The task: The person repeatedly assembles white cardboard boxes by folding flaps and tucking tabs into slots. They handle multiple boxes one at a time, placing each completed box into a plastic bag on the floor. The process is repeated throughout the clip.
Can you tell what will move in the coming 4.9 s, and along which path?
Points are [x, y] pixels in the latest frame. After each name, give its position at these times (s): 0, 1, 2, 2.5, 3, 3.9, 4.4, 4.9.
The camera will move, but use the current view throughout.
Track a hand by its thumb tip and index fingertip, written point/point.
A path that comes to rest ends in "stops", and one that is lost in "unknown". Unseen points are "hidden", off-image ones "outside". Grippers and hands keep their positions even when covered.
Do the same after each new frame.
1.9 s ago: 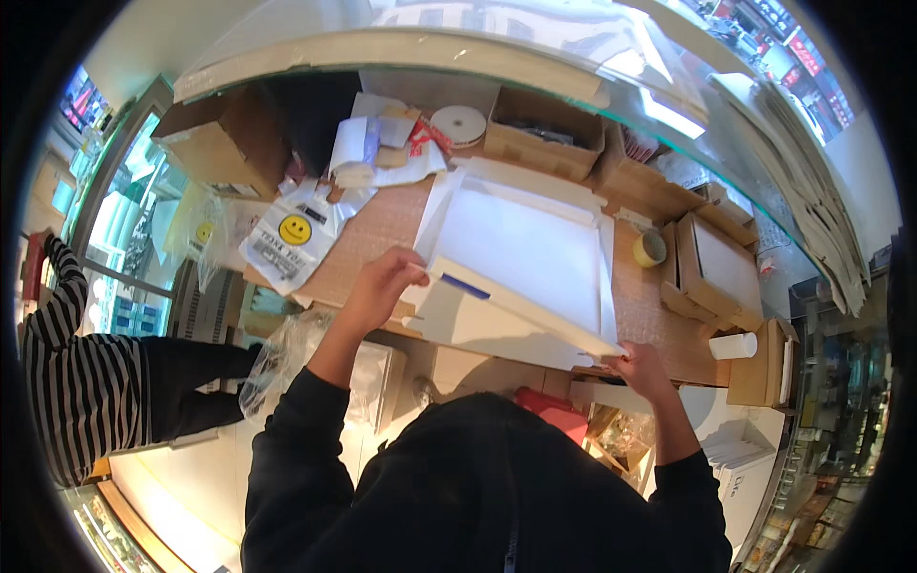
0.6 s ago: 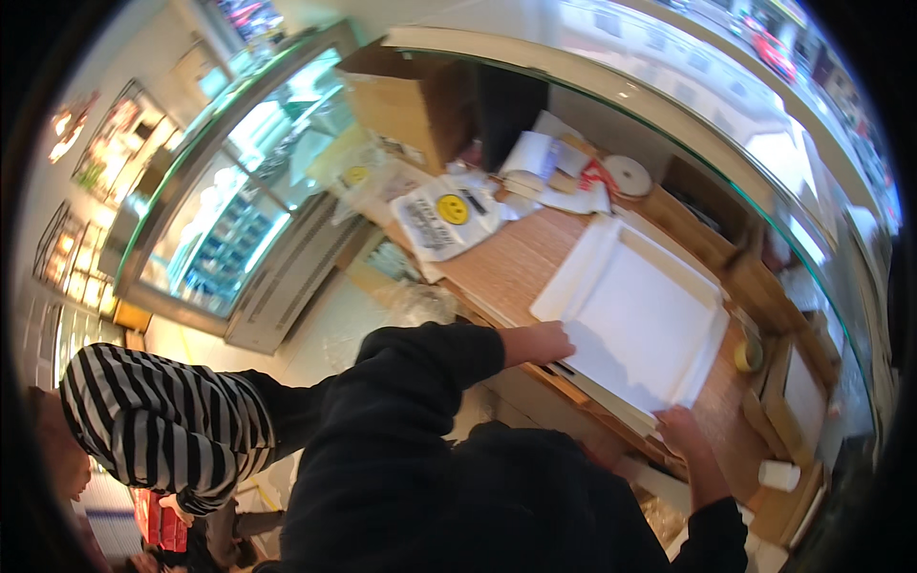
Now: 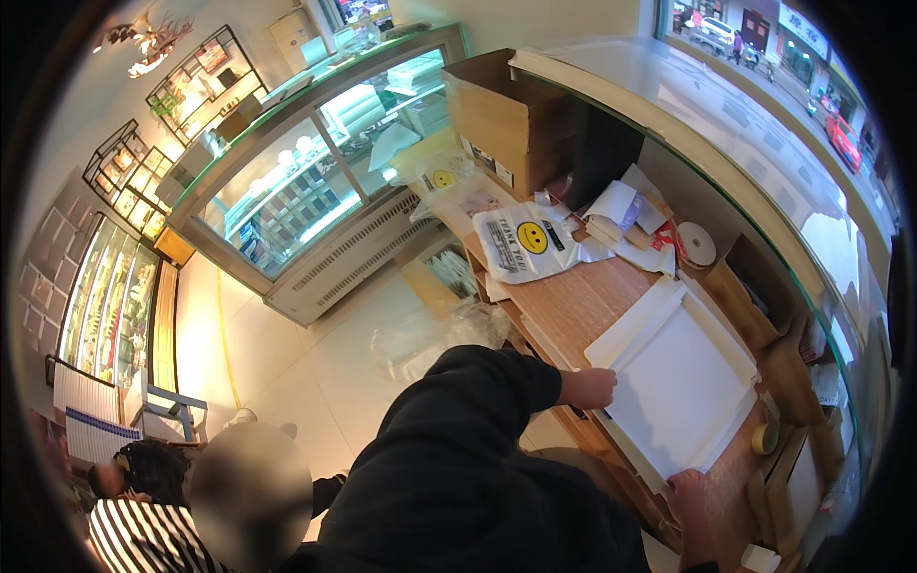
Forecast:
white cardboard cake box lid: [682, 387] [688, 413] [676, 368] [674, 372] [670, 429] [678, 398] stops
left hand: [594, 405]/[593, 400] [607, 451]/[610, 449] [606, 416]/[613, 419] [607, 415]/[613, 416] [602, 359]/[612, 350] [606, 367]/[594, 360] stops
right hand: [666, 487]/[672, 484] [648, 487]/[651, 485] [617, 461]/[626, 451] [621, 471]/[633, 463] [705, 486]/[715, 482] [676, 476]/[679, 480] stops

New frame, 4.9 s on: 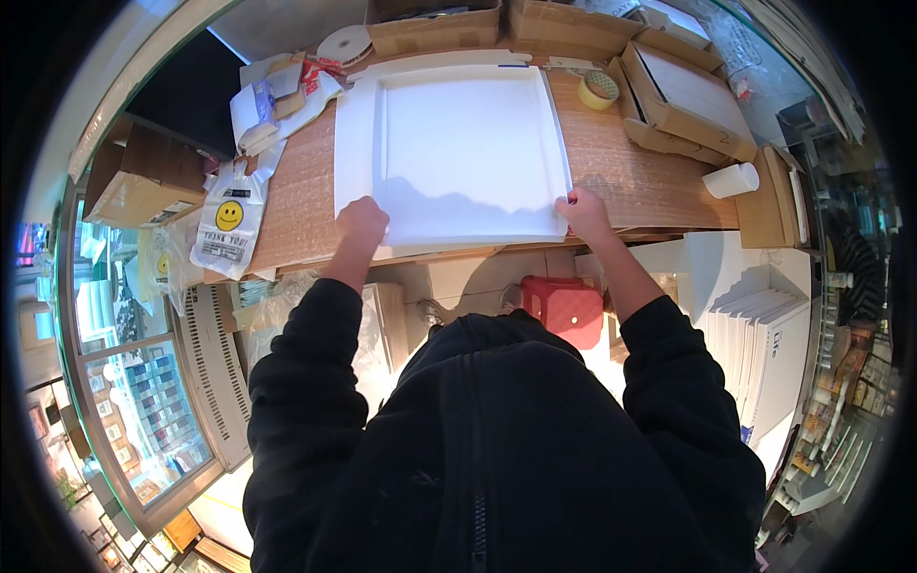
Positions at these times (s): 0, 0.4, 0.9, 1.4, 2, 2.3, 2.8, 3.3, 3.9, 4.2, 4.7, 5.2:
left hand: [379, 212]/[364, 213] [383, 224]/[374, 241] [376, 218]/[371, 240] [368, 216]/[359, 230] [390, 215]/[388, 213] [395, 241]/[397, 228] [393, 227]/[398, 220] [392, 252]/[392, 242] [386, 276]/[386, 266] [393, 262]/[396, 255] [399, 250]/[399, 243] [428, 262]/[422, 255]
right hand: [558, 201]/[564, 205] [560, 202]/[567, 206] [562, 201]/[569, 209] [563, 203]/[571, 210] [563, 211]/[569, 207] [588, 225]/[580, 218] [593, 207]/[584, 203] [576, 222]/[574, 220] [569, 247]/[566, 241] [561, 236]/[558, 234] [544, 224]/[543, 222] [524, 235]/[525, 227]

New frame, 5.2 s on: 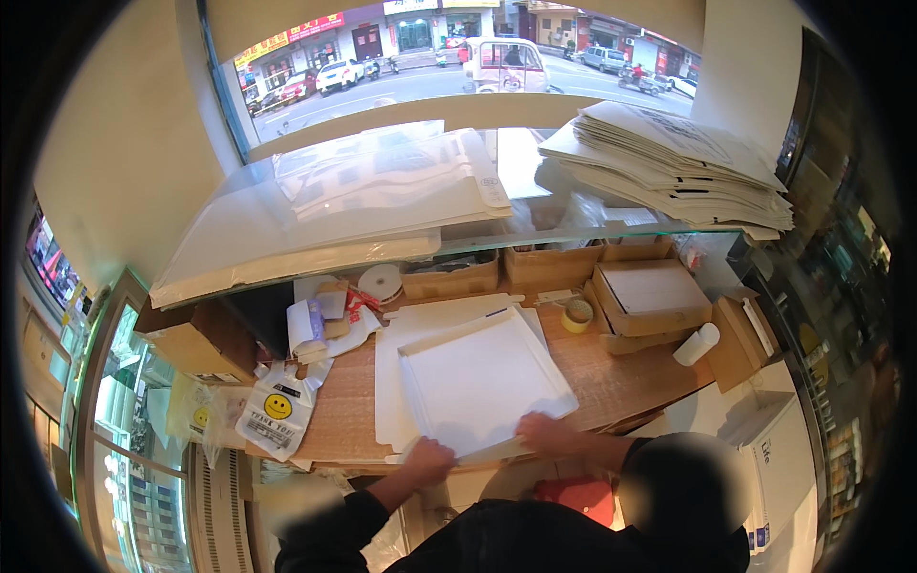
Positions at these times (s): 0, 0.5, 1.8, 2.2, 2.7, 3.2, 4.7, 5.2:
white cardboard cake box lid: [484, 381] [502, 391] [448, 380] [447, 383] [460, 375] [483, 360] [497, 351] [474, 370]
white square cake board: hidden hidden hidden hidden hidden hidden [365, 544] [320, 538]
large clear plastic bag: [384, 541] [384, 541] [384, 541] [384, 541] [384, 541] [362, 530] [350, 535] [350, 535]
left hand: [450, 471]/[445, 465] [463, 480]/[469, 475] [446, 447]/[454, 445] [450, 445]/[456, 444] [353, 525]/[343, 520] [394, 540]/[396, 539] [394, 568]/outside [302, 571]/[310, 572]
right hand: [528, 445]/[528, 439] [514, 467]/[511, 465] [505, 463]/[494, 452] [511, 465]/[502, 451] [505, 452]/[511, 446] [523, 437]/[525, 434] [528, 432]/[534, 425] [506, 442]/[516, 438]

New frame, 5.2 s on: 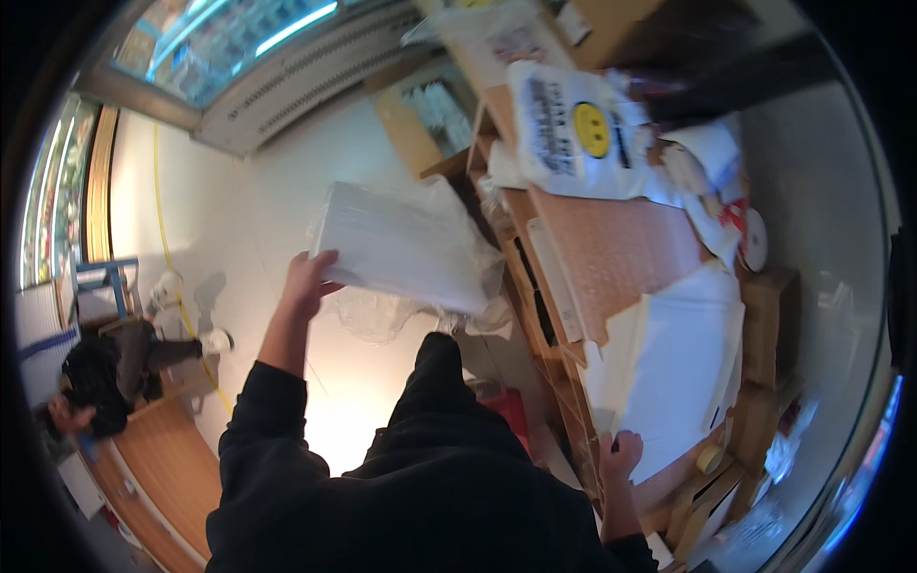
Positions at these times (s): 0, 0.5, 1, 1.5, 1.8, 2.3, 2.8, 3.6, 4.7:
white cardboard cake box lid: [676, 375] [686, 389] [695, 449] [660, 436] [666, 371] [669, 466] outside outside outside
flat white die-cut cardboard sheet: [599, 375] [599, 375] [599, 375] [599, 375] [599, 375] [599, 375] [599, 375] [599, 375] [677, 391]
white square cake board: [401, 246] [515, 323] [709, 393] [667, 353] [668, 358] [667, 446] hidden hidden hidden
right hand: [609, 435]/[615, 447] [607, 443]/[620, 435] [662, 444]/[666, 422] [611, 433]/[609, 423] [608, 430]/[603, 423] [611, 518]/[609, 501] outside outside [590, 449]/[611, 439]

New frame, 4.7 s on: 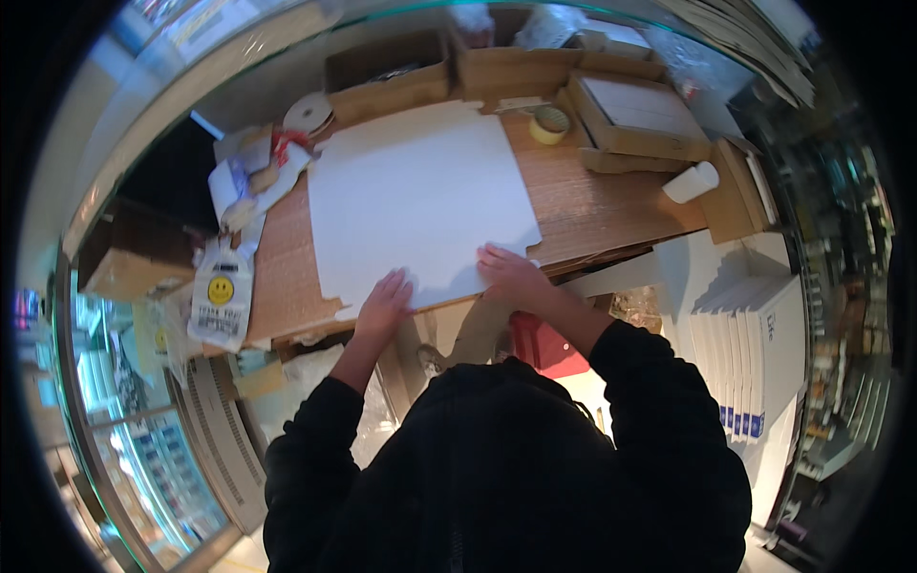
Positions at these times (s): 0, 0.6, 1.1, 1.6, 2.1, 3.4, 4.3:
flat white die-cut cardboard sheet: [421, 203] [414, 205] [413, 200] [415, 197] [417, 198] [422, 222] [445, 224]
left hand: [410, 308]/[409, 283] [412, 293]/[413, 282] [419, 291]/[415, 285] [391, 267]/[383, 259] [401, 270]/[394, 280] [351, 286]/[343, 251] [413, 340]/[423, 318]
right hand: [490, 295]/[482, 271] [480, 257]/[486, 243] [443, 281]/[440, 276] [486, 241]/[492, 229] [464, 255]/[473, 258] [559, 226]/[547, 229] [515, 307]/[506, 293]

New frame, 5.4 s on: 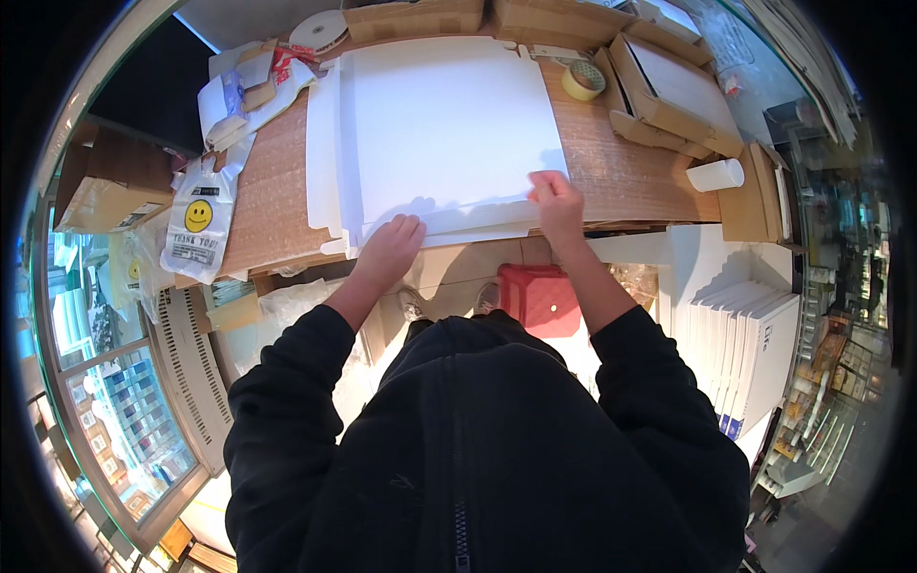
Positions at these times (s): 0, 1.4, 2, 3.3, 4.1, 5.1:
flat white die-cut cardboard sheet: [447, 138] [447, 134] [444, 128] [437, 151] [430, 148] [428, 131]
left hand: [413, 243]/[419, 232] [436, 216]/[428, 217] [383, 194]/[377, 201] [425, 269]/[425, 241] [391, 265]/[392, 242] [395, 224]/[397, 211]
right hand: [522, 186]/[525, 188] [447, 212]/[459, 213] [532, 163]/[526, 180] [502, 237]/[486, 238] [494, 251]/[490, 236] [491, 186]/[501, 174]

